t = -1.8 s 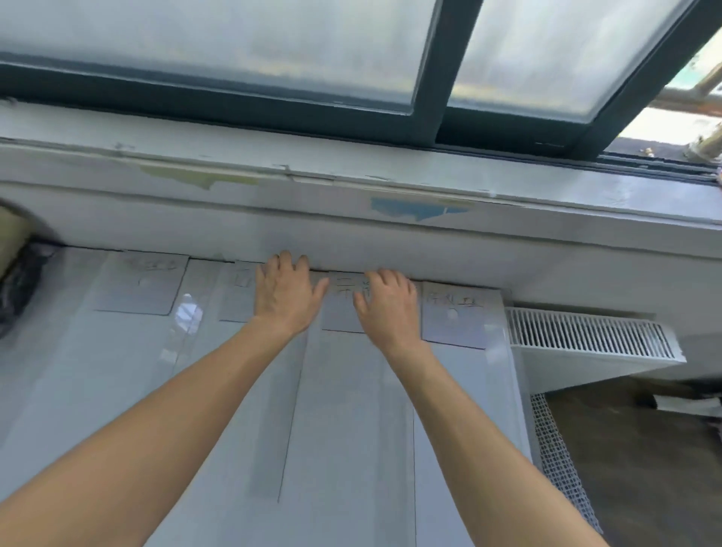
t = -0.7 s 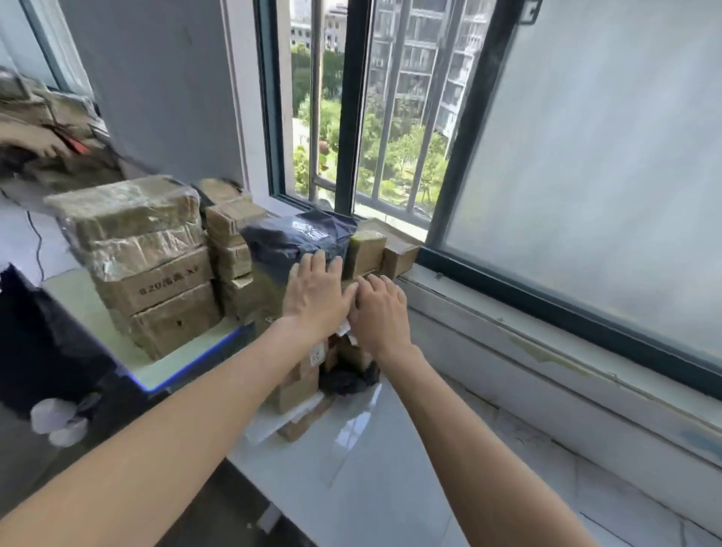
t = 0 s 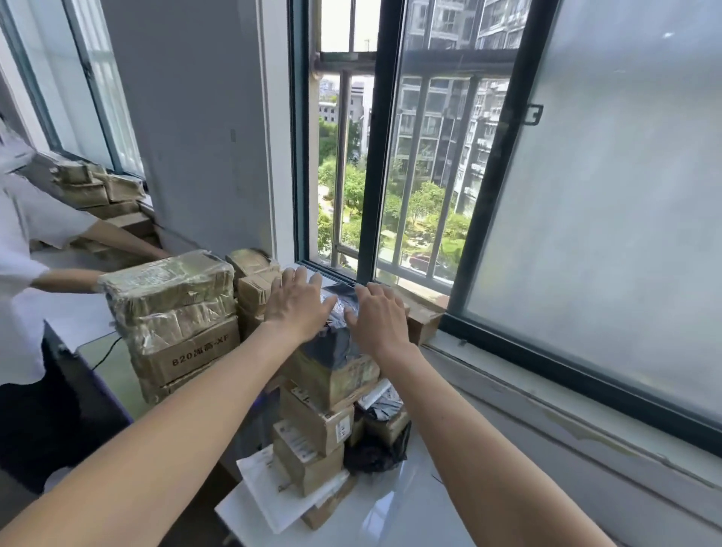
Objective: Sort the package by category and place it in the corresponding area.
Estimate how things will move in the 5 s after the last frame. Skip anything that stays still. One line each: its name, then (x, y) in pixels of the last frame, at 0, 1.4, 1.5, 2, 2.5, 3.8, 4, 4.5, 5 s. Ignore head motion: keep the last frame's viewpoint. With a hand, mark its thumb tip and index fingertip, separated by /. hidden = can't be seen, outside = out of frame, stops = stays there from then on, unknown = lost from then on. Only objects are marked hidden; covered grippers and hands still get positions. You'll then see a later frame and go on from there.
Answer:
dark gray plastic mailer bag: (336, 321) (334, 279) (348, 275) (423, 325) (468, 374) (485, 380) (487, 380) (503, 369) (497, 401)
left hand: (335, 293)/(316, 277) (315, 260)/(307, 274) (331, 258)/(326, 272) (397, 310)/(384, 310) (432, 352)/(425, 336) (440, 386)/(440, 385) (434, 385)/(440, 387) (447, 378)/(458, 380) (466, 379)/(468, 379)
right hand: (346, 307)/(359, 285) (360, 283)/(375, 277) (382, 276)/(395, 268) (463, 327)/(482, 313) (515, 387)/(535, 368) (507, 337)/(499, 316) (516, 333)/(528, 310) (525, 380)/(526, 369) (524, 412)/(528, 405)

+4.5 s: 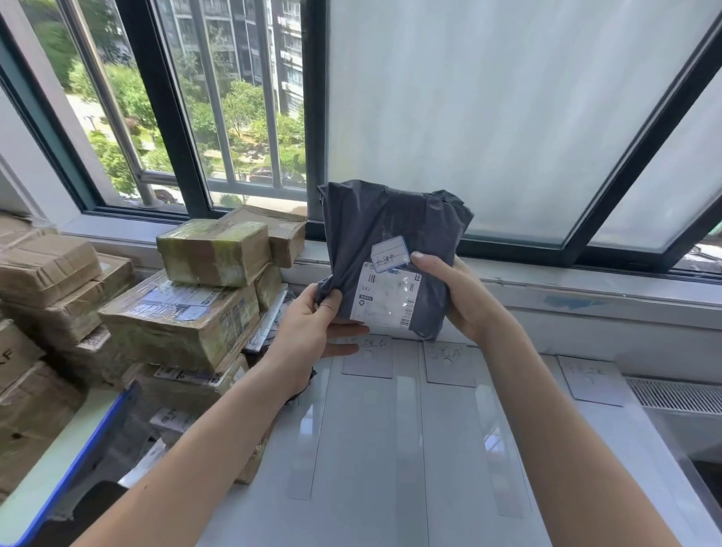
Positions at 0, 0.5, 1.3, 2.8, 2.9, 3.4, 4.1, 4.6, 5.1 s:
dark gray plastic mailer bag: (391, 257) (393, 291) (378, 376) (361, 386) (360, 387) (359, 386) (348, 402) stops
left hand: (336, 289)/(347, 286) (355, 282)/(356, 280) (343, 356)/(331, 337) (335, 374)/(335, 367) (336, 373)/(336, 367) (335, 372)/(341, 376) (336, 291)/(329, 273) (219, 205)/(208, 189) (184, 236)/(152, 234)
right hand: (410, 260)/(406, 249) (415, 291)/(414, 282) (404, 362)/(402, 383) (381, 379)/(387, 372) (381, 380)/(382, 375) (383, 381)/(372, 386) (346, 300)/(359, 282) (227, 232)/(234, 201) (234, 234)/(254, 235)

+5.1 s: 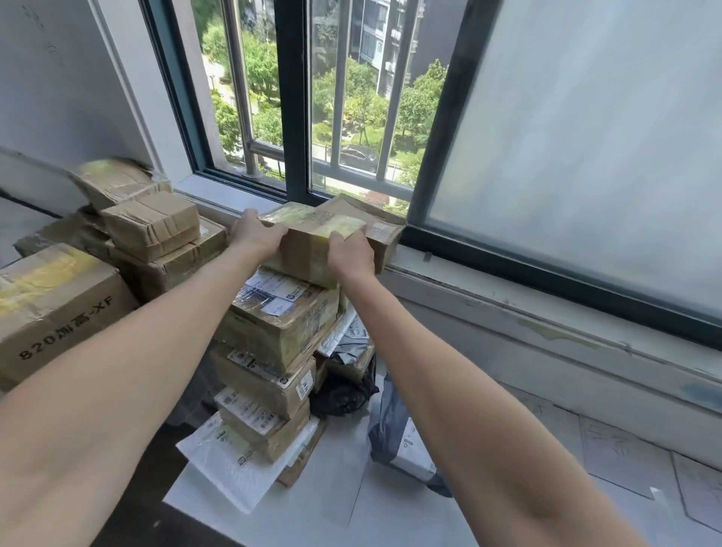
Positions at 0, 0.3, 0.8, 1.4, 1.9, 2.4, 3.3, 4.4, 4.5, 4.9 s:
yellow-taped cardboard box: (307, 242) (313, 225) (412, 262) (465, 360) (483, 420) (487, 421) (451, 468) (382, 521) (381, 517) (379, 509)
left hand: (285, 222)/(254, 213) (270, 207)/(266, 218) (357, 259)/(358, 247) (435, 341)/(420, 349) (464, 461)/(445, 415) (467, 400)/(463, 387) (454, 462)/(445, 432) (372, 502)/(381, 497) (370, 498)/(379, 493) (366, 489)/(379, 486)
right hand: (337, 231)/(354, 234) (351, 229)/(362, 229) (482, 271)/(460, 282) (528, 384)/(527, 375) (545, 413)/(541, 396) (572, 447)/(559, 447) (492, 492)/(467, 478) (411, 545)/(400, 530) (410, 539)/(398, 525) (405, 524)/(395, 512)

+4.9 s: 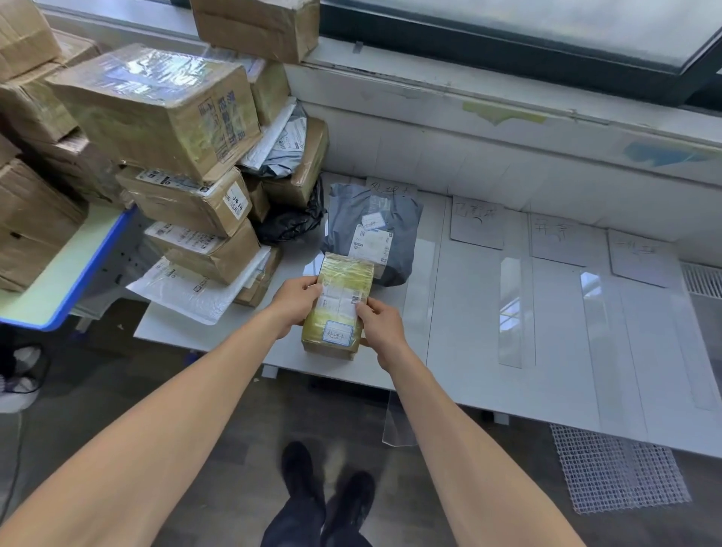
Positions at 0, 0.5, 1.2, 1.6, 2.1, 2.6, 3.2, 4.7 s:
small brown box with label on narrow side: (257, 25) (257, 25) (257, 25) (257, 25) (267, 18) (268, 24) (345, 49) (375, 205)
left hand: (319, 285)/(332, 284) (331, 232)/(315, 207) (264, 75)/(241, 28) (233, 10)/outside outside outside outside (377, 116)/(375, 150)
right hand: (358, 305)/(350, 301) (366, 256)/(379, 244) (294, 113)/(315, 67) (252, 29)/outside (264, 20)/outside outside (320, 75)/(384, 37) (414, 217)/(424, 177)

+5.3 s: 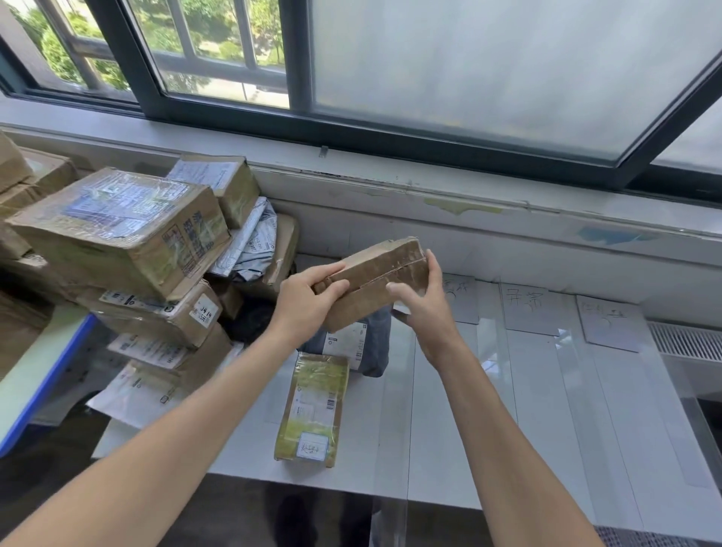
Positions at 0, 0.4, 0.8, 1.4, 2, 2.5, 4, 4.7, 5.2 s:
small brown box with label on narrow side: (370, 282) (379, 292) (376, 294) (405, 285) (406, 306) (424, 321) (390, 350) (370, 418) (361, 417)
left hand: (346, 282)/(345, 264) (356, 297)/(341, 269) (365, 286)/(347, 268) (380, 288)/(379, 264) (359, 253)/(373, 271) (398, 297)/(360, 271) (379, 327)/(382, 318) (363, 393)/(369, 388) (352, 394)/(354, 387)
right hand: (388, 286)/(422, 251) (400, 277)/(425, 260) (410, 279)/(408, 256) (436, 263)/(402, 265) (420, 282)/(411, 279) (410, 287)/(401, 287) (405, 349)/(400, 320) (389, 409)/(382, 388) (382, 407)/(376, 387)

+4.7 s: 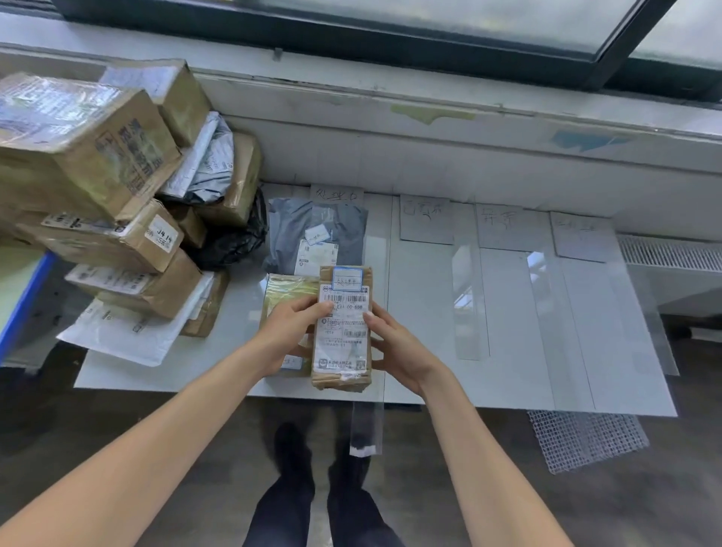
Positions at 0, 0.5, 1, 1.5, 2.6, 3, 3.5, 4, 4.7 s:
large cardboard box with blue-white label: (77, 144) (77, 144) (77, 144) (77, 144) (51, 141) (18, 96) outside (322, 96) (379, 168)
left hand: (332, 301)/(339, 297) (324, 307)/(326, 301) (327, 301)/(320, 294) (278, 158)/(256, 117) outside outside outside outside (347, 124)/(352, 155)
right hand: (358, 314)/(352, 299) (354, 316)/(347, 301) (357, 311)/(348, 297) (294, 174)/(319, 135) (77, 112)/(140, 115) (89, 78)/(127, 79) outside/(237, 25) (392, 125)/(377, 142) (423, 180)/(411, 185)

